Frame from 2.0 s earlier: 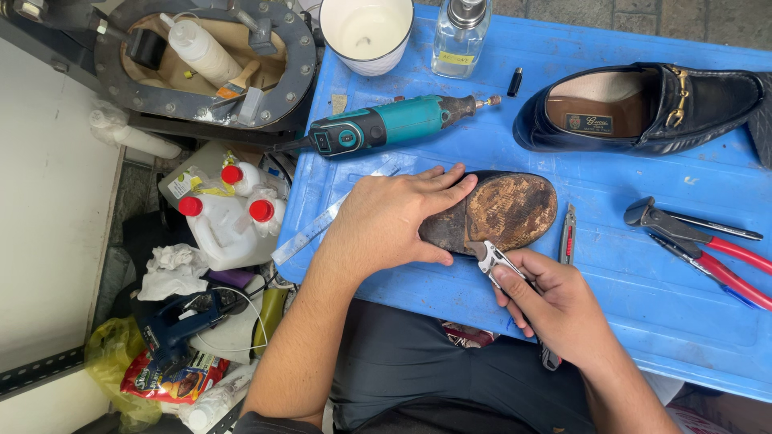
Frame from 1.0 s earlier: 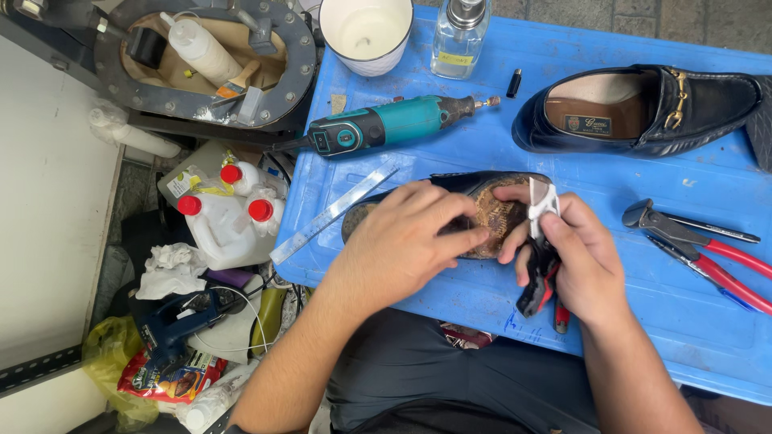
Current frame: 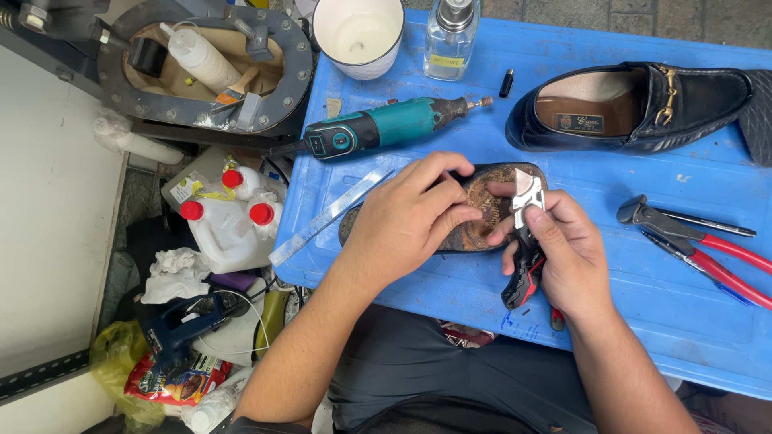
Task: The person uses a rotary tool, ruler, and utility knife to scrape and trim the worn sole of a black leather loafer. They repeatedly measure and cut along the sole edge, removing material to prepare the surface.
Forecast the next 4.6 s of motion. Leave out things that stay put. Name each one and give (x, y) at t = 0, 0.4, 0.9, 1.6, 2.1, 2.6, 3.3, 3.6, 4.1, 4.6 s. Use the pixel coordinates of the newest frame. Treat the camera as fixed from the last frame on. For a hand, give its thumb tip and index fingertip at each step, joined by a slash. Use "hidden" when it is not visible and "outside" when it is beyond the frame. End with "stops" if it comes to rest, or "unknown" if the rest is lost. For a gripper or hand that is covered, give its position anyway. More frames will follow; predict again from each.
black and red folding utility knife: (526, 239) (557, 257) (536, 310) (523, 306) (517, 308) (511, 305) (513, 319) (530, 313) (549, 291) (551, 290)
left hand: (477, 216)/(461, 204) (446, 261)/(460, 172) (452, 257)/(450, 161) (452, 258)/(450, 162) (452, 258)/(451, 163) (453, 258)/(452, 162) stops
right hand: (537, 209)/(520, 211) (580, 262)/(588, 196) (496, 277)/(529, 246) (479, 266)/(503, 250) (475, 265)/(498, 250) (473, 266)/(493, 249) (478, 275)/(496, 264) (492, 270)/(514, 257) (510, 256)/(513, 226) (505, 258)/(508, 228)

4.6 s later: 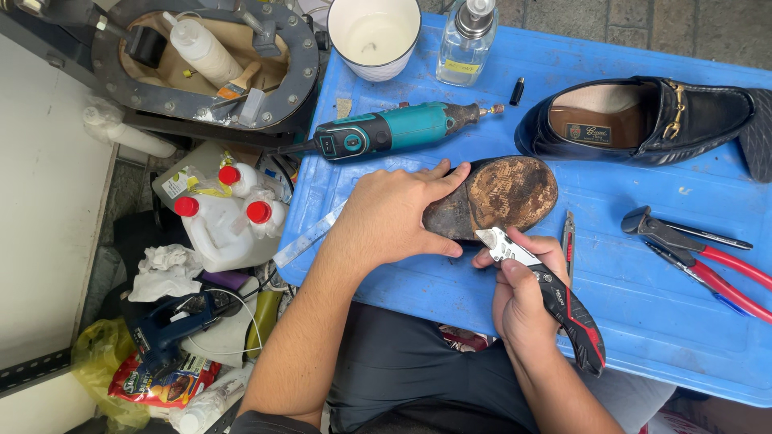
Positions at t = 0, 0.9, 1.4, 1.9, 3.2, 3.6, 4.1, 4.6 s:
black and red folding utility knife: (555, 294) (558, 294) (564, 289) (557, 291) (519, 304) (522, 307) (529, 304) (602, 306)
left hand: (456, 260)/(467, 163) (456, 261)/(468, 164) (456, 261)/(468, 165) (455, 260)/(469, 165) (463, 255)/(460, 162) (464, 253)/(460, 160) (468, 255)/(462, 161) (463, 254)/(488, 202)
right hand: (510, 261)/(513, 233) (516, 261)/(521, 234) (516, 262)/(517, 238) (512, 260)/(516, 236) (490, 265)/(513, 240) (492, 267)/(514, 244) (498, 261)/(517, 240) (563, 272)/(597, 230)

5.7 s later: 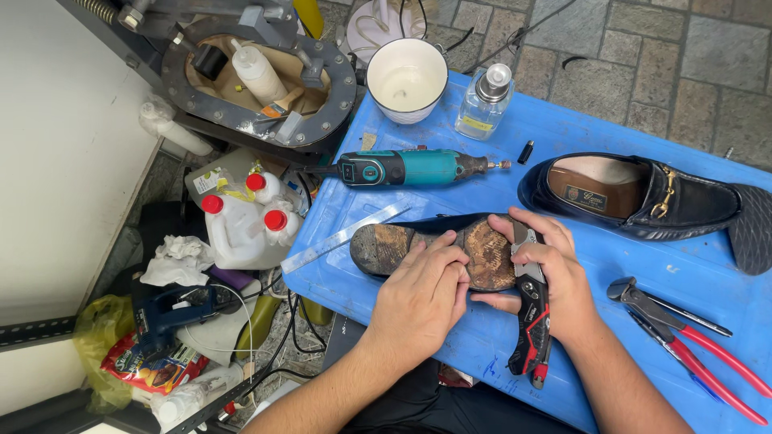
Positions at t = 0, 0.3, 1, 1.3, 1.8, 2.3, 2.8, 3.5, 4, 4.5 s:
black loafer with worn brown sole: (444, 251) (448, 251) (455, 254) (457, 259) stops
black and red folding utility knife: (532, 299) (539, 294) (565, 290) (594, 291) (576, 247) (644, 295) (608, 306) stops
slim silver and red snap-off knife: (542, 356) (542, 356) (542, 356) (542, 356) (542, 356) (542, 356) (542, 356) (533, 290) (527, 275) (522, 278)
left hand: (467, 288)/(462, 275) (444, 270)/(437, 263) (460, 301)/(467, 268) (456, 309)/(458, 229) (462, 314)/(469, 236) (464, 313)/(459, 253) (455, 308)/(458, 252) stops
right hand: (479, 296)/(518, 258) (480, 298)/(521, 258) (492, 314)/(523, 258) (520, 283)/(552, 252) (565, 292)/(575, 225) (597, 296)/(633, 268) (565, 311)/(584, 293) (508, 310)/(516, 274) (497, 294)/(501, 263) (492, 292)/(497, 271)

